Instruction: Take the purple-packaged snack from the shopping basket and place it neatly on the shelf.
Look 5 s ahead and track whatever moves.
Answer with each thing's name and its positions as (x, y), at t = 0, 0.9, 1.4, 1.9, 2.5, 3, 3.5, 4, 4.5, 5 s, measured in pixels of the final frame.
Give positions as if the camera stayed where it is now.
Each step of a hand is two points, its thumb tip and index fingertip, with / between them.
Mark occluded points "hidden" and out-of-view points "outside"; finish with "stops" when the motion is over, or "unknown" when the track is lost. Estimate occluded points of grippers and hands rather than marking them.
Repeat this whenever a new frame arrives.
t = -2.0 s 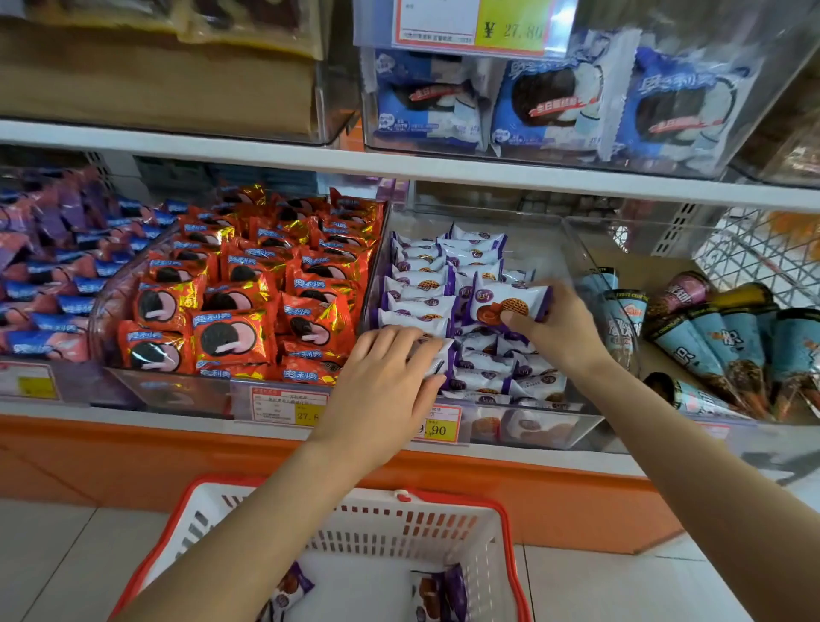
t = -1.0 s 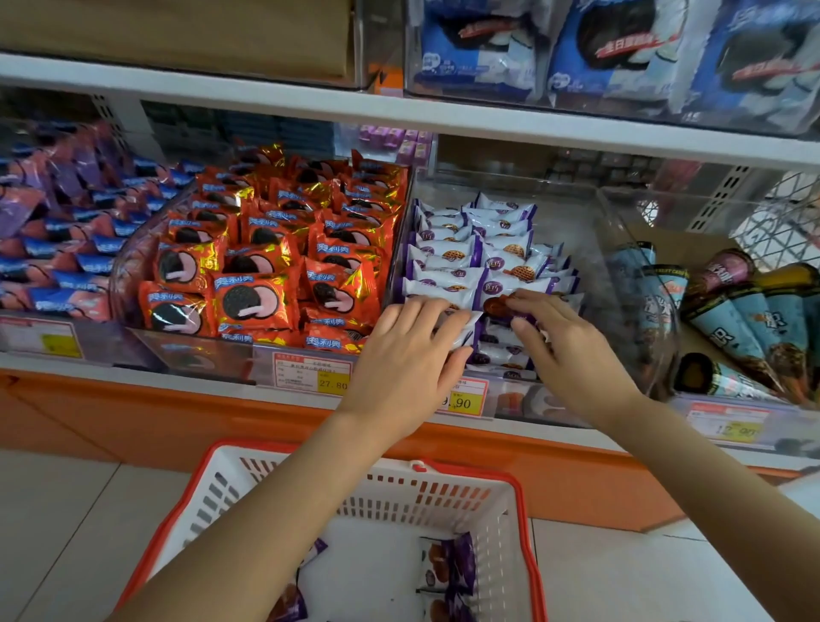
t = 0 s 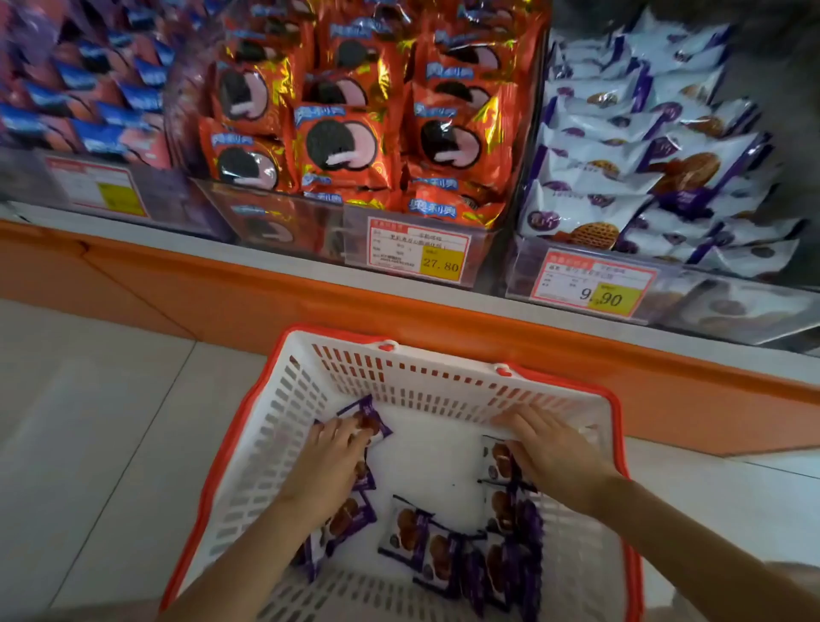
purple and white snack packet: (406, 531) (397, 530) (419, 511) (446, 460) (469, 421) (521, 389) (588, 394) outside (688, 182) (711, 178)
purple and white snack packet: hidden (362, 479) (374, 470) (417, 464) (424, 411) (440, 372) (526, 325) (630, 162) (640, 156) (656, 156)
left hand: (342, 497)/(365, 442) (357, 490)/(351, 452) (378, 484)/(356, 452) (415, 449)/(416, 446) (432, 405)/(438, 388) (440, 361)/(447, 315) (544, 349)/(546, 260) (656, 176)/(649, 74) (664, 175)/(687, 62) (690, 171)/(710, 49)
right hand: (507, 442)/(495, 425) (405, 531)/(411, 507) (421, 512)/(436, 498) (459, 463)/(457, 435) (477, 422)/(469, 399) (527, 390)/(517, 367) (590, 402)/(579, 374) outside (679, 181)/(720, 140) (723, 170)/(786, 94)

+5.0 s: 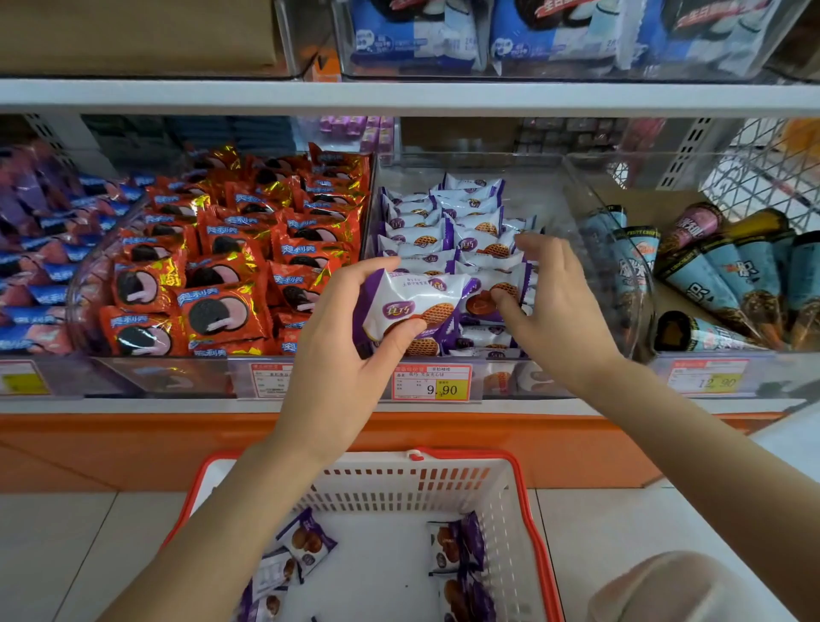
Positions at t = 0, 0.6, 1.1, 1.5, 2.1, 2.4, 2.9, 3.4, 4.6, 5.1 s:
purple and white snack packet: (415, 307) (487, 332) (494, 308) (489, 318) (495, 312) (499, 318) stops
purple and white snack packet: (446, 544) (446, 544) (446, 544) (446, 544) (446, 544) (446, 544) (446, 544) (446, 544) (408, 554) (409, 537)
purple and white snack packet: (307, 540) (307, 540) (307, 540) (307, 540) (307, 540) (307, 540) (307, 540) (307, 540) (339, 584) (359, 550)
left hand: (423, 321)/(402, 261) (491, 336)/(462, 287) (434, 345)/(431, 309) (433, 345)/(430, 309) (431, 347)/(428, 309) (418, 347)/(429, 309) (336, 524)/(350, 511) (299, 569)/(307, 516) (344, 586)/(345, 556) (377, 555)/(357, 502)
right hand: (496, 287)/(516, 237) (505, 350)/(504, 310) (496, 309)/(511, 276) (498, 320)/(499, 288) (490, 350)/(476, 336) (486, 411)/(468, 390) (452, 577)/(423, 533) (445, 567)/(431, 517) (404, 564)/(415, 544) (397, 550)/(407, 518)

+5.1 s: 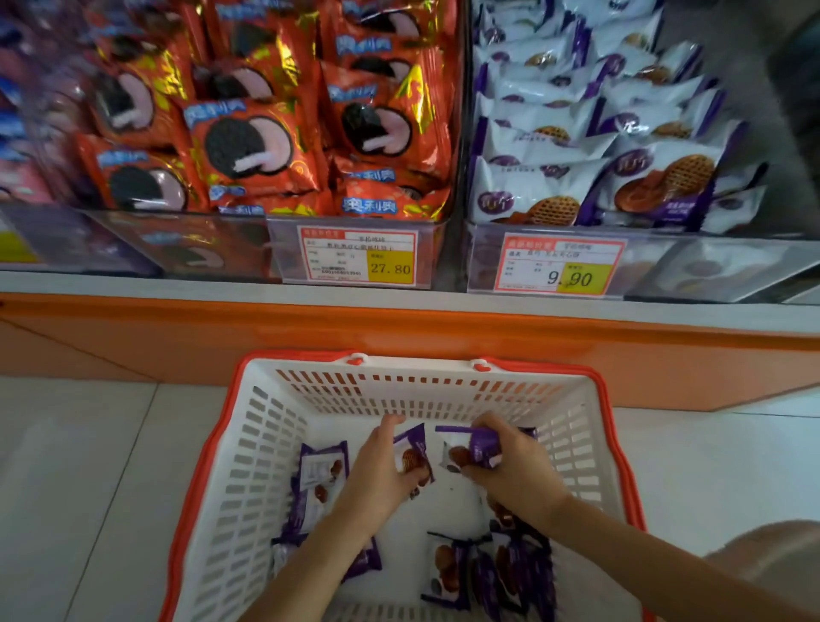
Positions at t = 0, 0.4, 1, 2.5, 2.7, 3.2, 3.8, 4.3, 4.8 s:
purple and white snack packet: (468, 449) (480, 409) (591, 365) (670, 200) stops
purple and white snack packet: (410, 457) (434, 438) (456, 380) (639, 159) (696, 112) (762, 67) (705, 12) (670, 18) (661, 21)
left hand: (431, 463)/(408, 410) (458, 438)/(443, 394) (484, 392)/(472, 350) (681, 191)/(698, 97) (750, 149)/outside (667, 31)/outside (483, 88)/(468, 110) (478, 91)/(468, 109) (476, 91)/(466, 110)
right hand: (457, 461)/(467, 430) (464, 416)/(469, 398) (582, 393)/(595, 335) (720, 170)/outside (755, 123)/outside (802, 50)/(785, 11) (750, 9)/outside (725, 6)/outside (720, 7)/outside

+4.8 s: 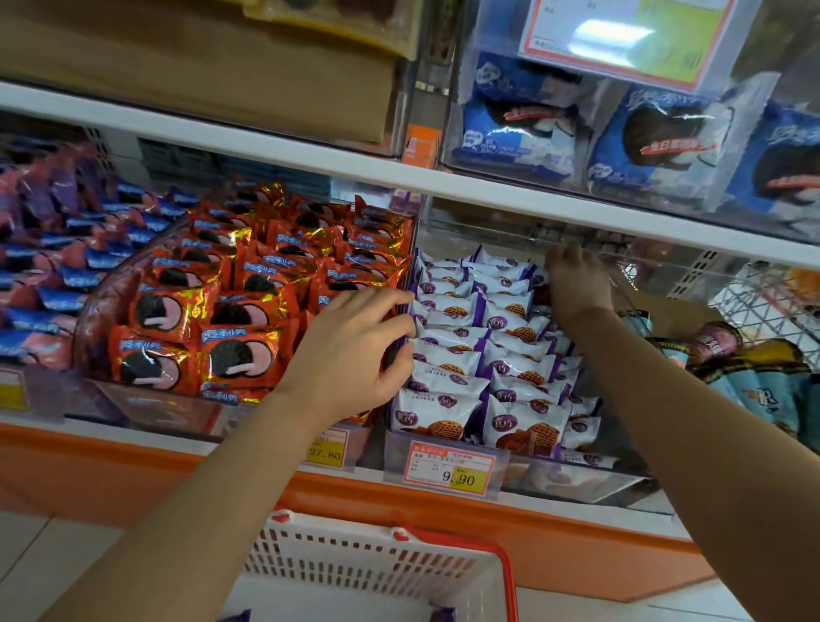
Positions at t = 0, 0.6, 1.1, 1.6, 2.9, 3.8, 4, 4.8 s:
purple and white snack packet: hidden hidden hidden outside outside outside (383, 620) (488, 496)
purple and white snack packet: hidden hidden outside outside (277, 616) outside (326, 606) (422, 420)
left hand: (405, 341)/(401, 342) (404, 341)/(397, 345) (347, 396)/(381, 353) (324, 510)/(339, 493) outside/(289, 597) outside/(340, 600) (347, 615)/(329, 583) (390, 413)/(398, 362)
right hand: (572, 290)/(560, 255) (568, 328)/(566, 290) (446, 430)/(430, 384) (406, 551)/(383, 534) outside (368, 620)/(382, 597) (377, 614)/(389, 586) (478, 513)/(487, 454)

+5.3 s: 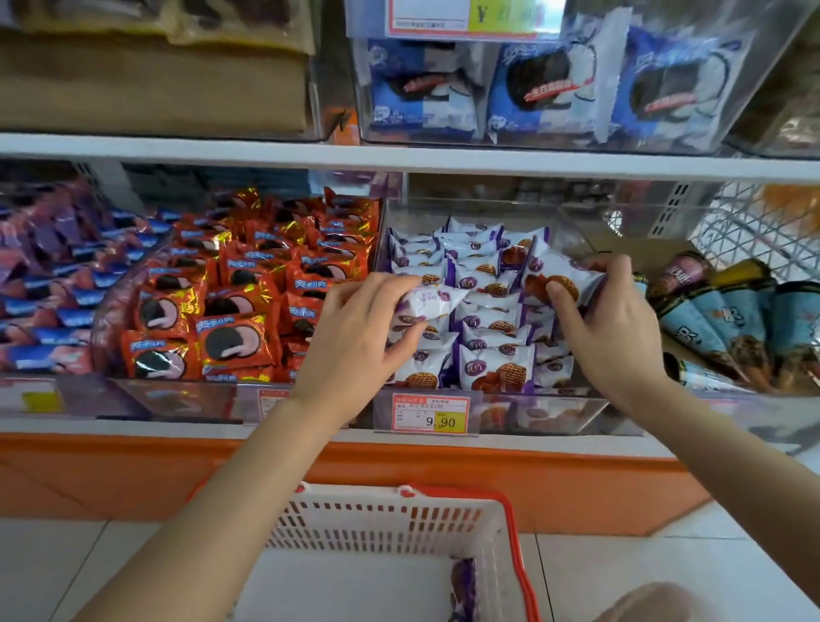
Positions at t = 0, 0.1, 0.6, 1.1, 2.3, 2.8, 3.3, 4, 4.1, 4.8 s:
purple and white snack packet: (559, 276) (552, 263) (518, 253) (514, 250) (525, 256) stops
purple and white snack packet: (427, 304) (430, 301) (419, 292) (416, 291) (418, 295) (514, 236) (518, 251) (515, 256) (515, 255) (529, 269)
left hand: (423, 317)/(413, 272) (424, 312)/(414, 273) (417, 306)/(405, 270) (416, 308)/(404, 271) (430, 308)/(407, 266) (391, 327)/(388, 311) (390, 328)/(384, 320) (388, 328)/(385, 319) (388, 328)/(385, 319) (380, 350)/(384, 331)
right hand: (551, 282)/(583, 270) (548, 266)/(577, 254) (552, 266)/(545, 223) (537, 262)/(527, 219) (453, 305)/(433, 247) (516, 253)/(538, 226) (545, 274)/(527, 235) (555, 266)/(527, 231) (554, 270)/(523, 232) (483, 342)/(471, 317)

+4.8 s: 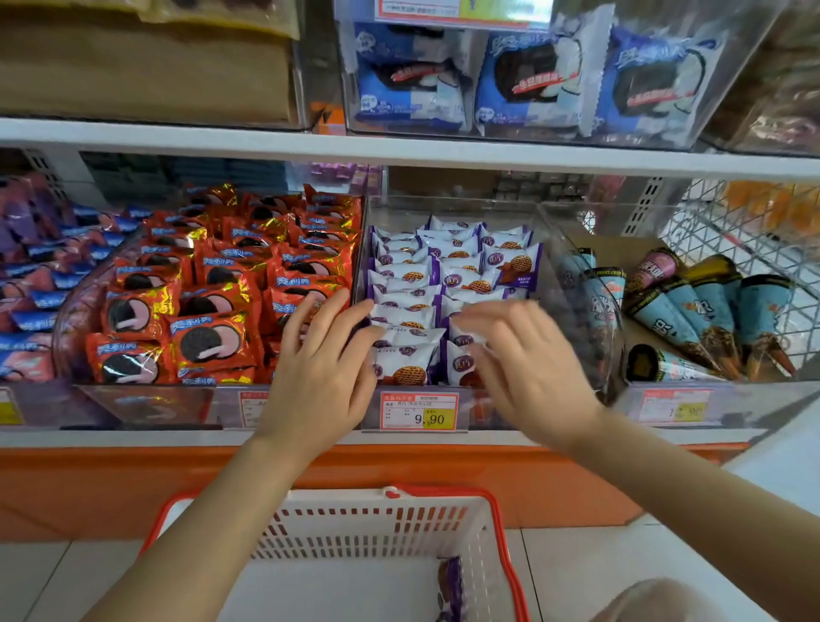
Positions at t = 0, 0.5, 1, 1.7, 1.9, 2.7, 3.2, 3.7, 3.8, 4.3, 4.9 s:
purple and white snack packet: hidden hidden hidden outside outside (401, 605) (402, 582) (425, 484) (429, 481) (544, 306) (510, 266)
purple and white snack packet: hidden hidden outside outside outside (334, 607) (355, 572) (360, 459) (358, 409) (406, 290) (423, 306)
left hand: (367, 347)/(370, 328) (309, 509)/(317, 487) outside outside outside (338, 591)/(333, 580) (380, 585)/(357, 543) (372, 472)/(354, 422) (364, 421)/(350, 374) (406, 316)/(396, 268) (403, 325)/(409, 284)
right hand: (471, 337)/(459, 312) (414, 553)/(384, 527) outside/(401, 618) outside outside/(405, 621) (402, 592)/(398, 554) (393, 575)/(389, 535) (427, 501)/(420, 461) (434, 506)/(425, 466) (540, 321)/(568, 295) (530, 268)/(517, 242)

